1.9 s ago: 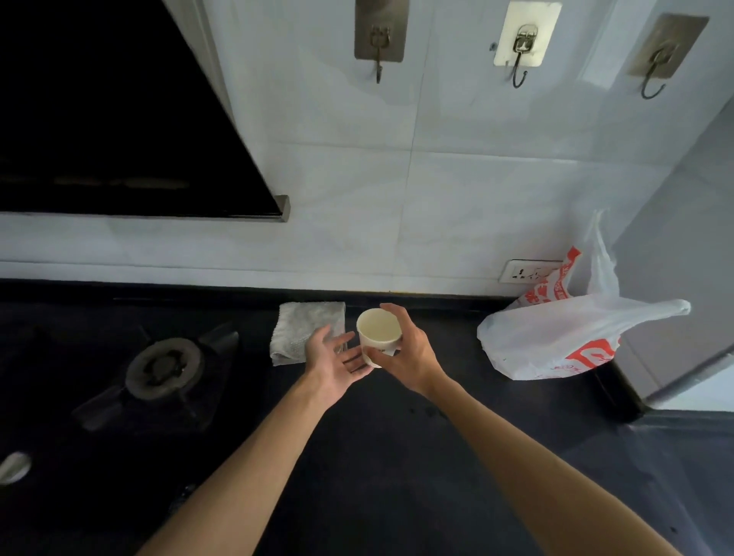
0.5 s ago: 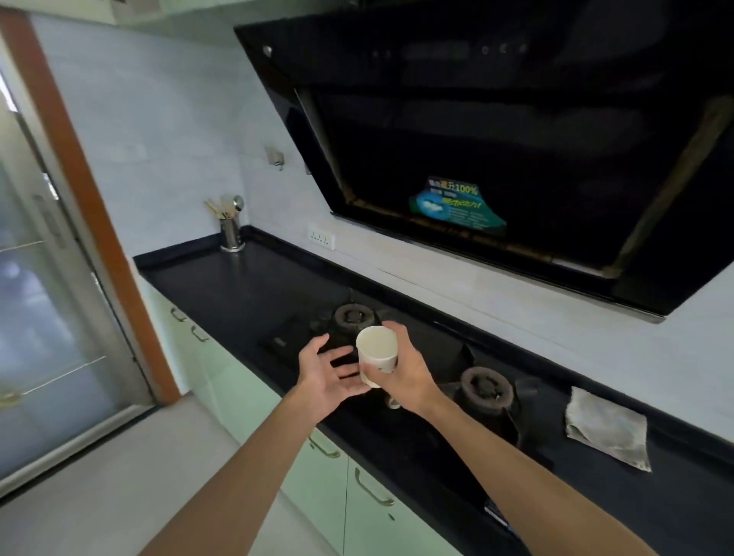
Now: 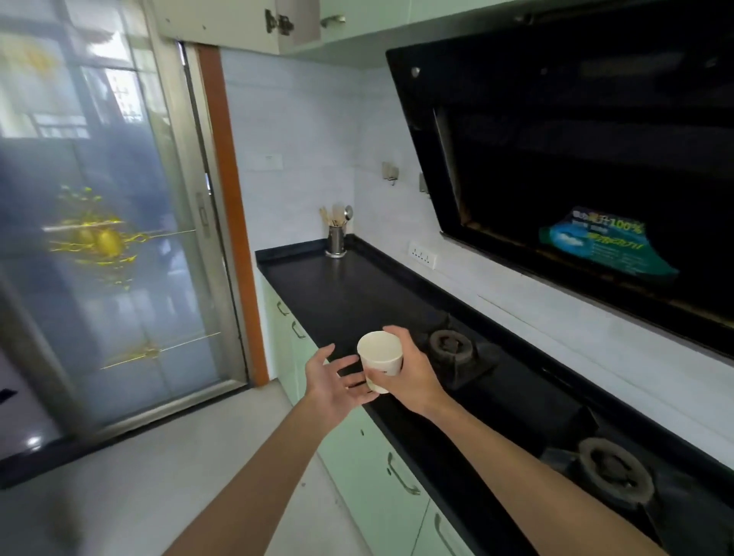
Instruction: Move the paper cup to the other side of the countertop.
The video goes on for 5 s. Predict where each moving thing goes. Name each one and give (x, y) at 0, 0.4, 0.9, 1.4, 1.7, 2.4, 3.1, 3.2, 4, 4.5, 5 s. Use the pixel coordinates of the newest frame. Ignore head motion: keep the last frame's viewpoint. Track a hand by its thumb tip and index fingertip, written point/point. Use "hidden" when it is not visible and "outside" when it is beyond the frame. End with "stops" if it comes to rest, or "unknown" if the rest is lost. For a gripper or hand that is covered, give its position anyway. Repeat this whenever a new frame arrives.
white paper cup: (381, 358) (323, 313) (310, 287) (296, 275) (276, 262) (263, 246) (278, 234) (283, 234) (349, 247) (358, 262) (354, 274)
left hand: (342, 347)/(364, 360) (285, 311)/(307, 320) (275, 287)/(295, 297) (266, 277)/(285, 287) (252, 264)/(269, 274) (245, 242)/(258, 252) (263, 230)/(273, 240) (269, 228)/(279, 238) (338, 242)/(346, 251) (350, 256)/(357, 268) (347, 265)/(352, 277)
right hand: (368, 373)/(384, 330) (309, 329)/(324, 292) (298, 303)/(309, 271) (282, 289)/(294, 261) (263, 273)/(278, 249) (253, 257)/(269, 236) (270, 243)/(284, 226) (276, 243)/(288, 225) (341, 254)/(357, 241) (350, 268)/(368, 258) (347, 280)/(364, 271)

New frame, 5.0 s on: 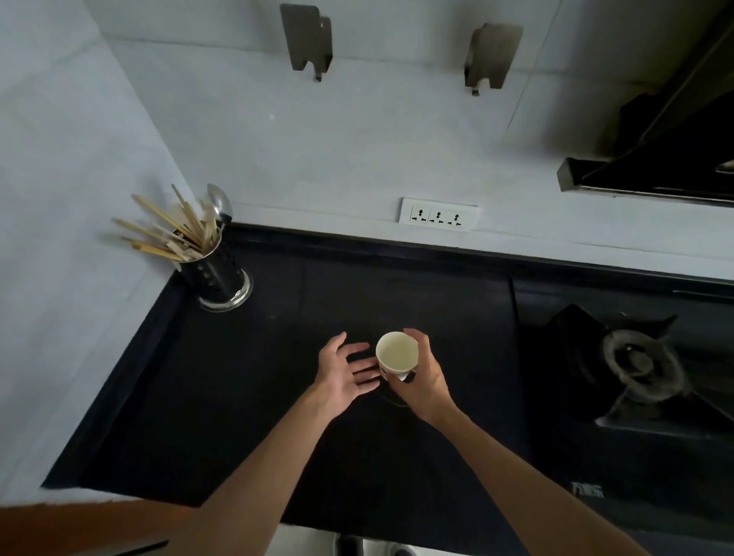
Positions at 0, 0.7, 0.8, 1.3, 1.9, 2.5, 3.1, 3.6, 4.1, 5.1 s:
left hand: (347, 336)/(372, 349) (364, 327)/(378, 338) (378, 325)/(382, 327) (507, 334)/(498, 289) outside outside outside outside outside unknown
right hand: (388, 374)/(405, 333) (393, 383)/(418, 336) (403, 386)/(427, 334) (527, 366)/(553, 330) outside outside outside unknown

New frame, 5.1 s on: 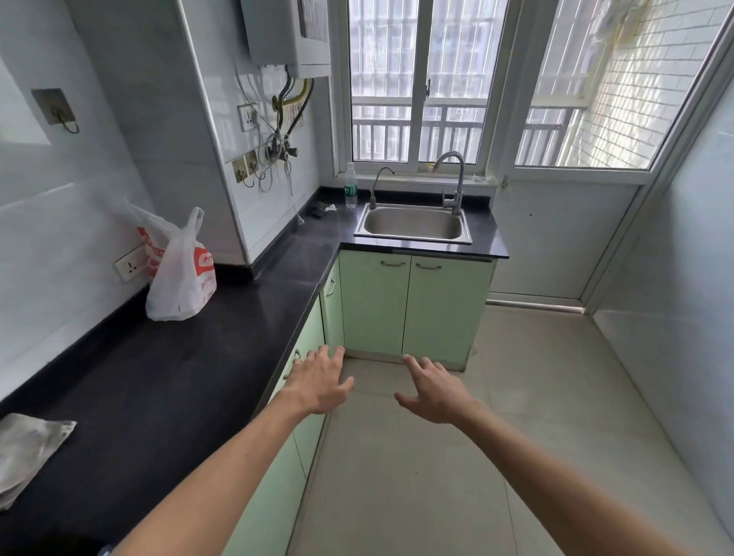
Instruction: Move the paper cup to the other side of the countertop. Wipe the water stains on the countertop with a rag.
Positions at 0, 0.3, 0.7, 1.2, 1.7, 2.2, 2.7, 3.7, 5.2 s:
folded gray rag: (25, 453) (25, 453) (25, 453) (25, 453) (25, 453) (25, 453) (25, 453) (125, 375) (188, 354)
left hand: (352, 377)/(339, 351) (341, 343)/(330, 327) (323, 304)/(312, 293) (255, 305)/(240, 294) (157, 339)/(131, 340) (129, 411)/(89, 418) (142, 438)/(101, 442) (146, 444)/(105, 449) (144, 441)/(105, 448)
right hand: (394, 393)/(406, 353) (384, 356)/(394, 325) (351, 311)/(360, 286) (280, 296)/(283, 271) (193, 307)/(184, 288) (140, 348)/(119, 337) (71, 431)/(39, 429) (107, 387)/(81, 385) (172, 368)/(147, 359)

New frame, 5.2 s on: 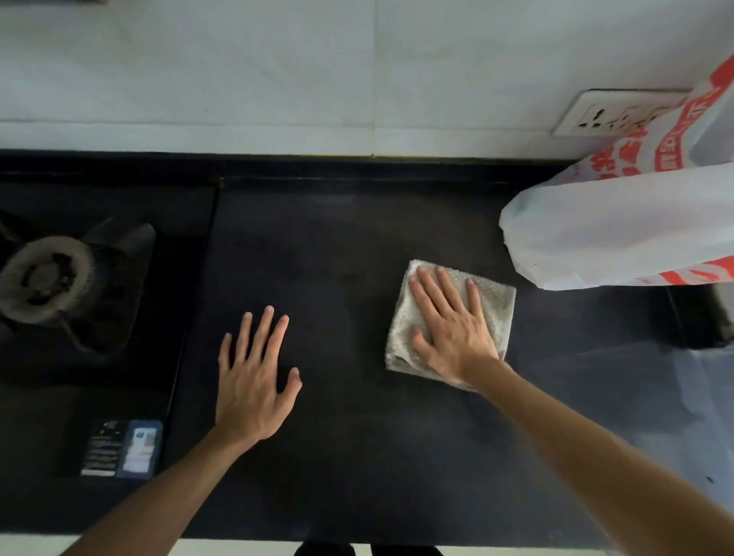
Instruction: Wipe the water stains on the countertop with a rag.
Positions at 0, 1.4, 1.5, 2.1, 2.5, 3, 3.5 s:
folded gray rag: (451, 326) (374, 286) (371, 285) (435, 375) (428, 390) (362, 288) (271, 224)
right hand: (413, 326)/(416, 277) (341, 300)/(336, 252) (343, 301)/(335, 255) (393, 398)/(395, 337) (394, 412)/(386, 350) (326, 296)/(323, 249) (233, 231)/(234, 192)

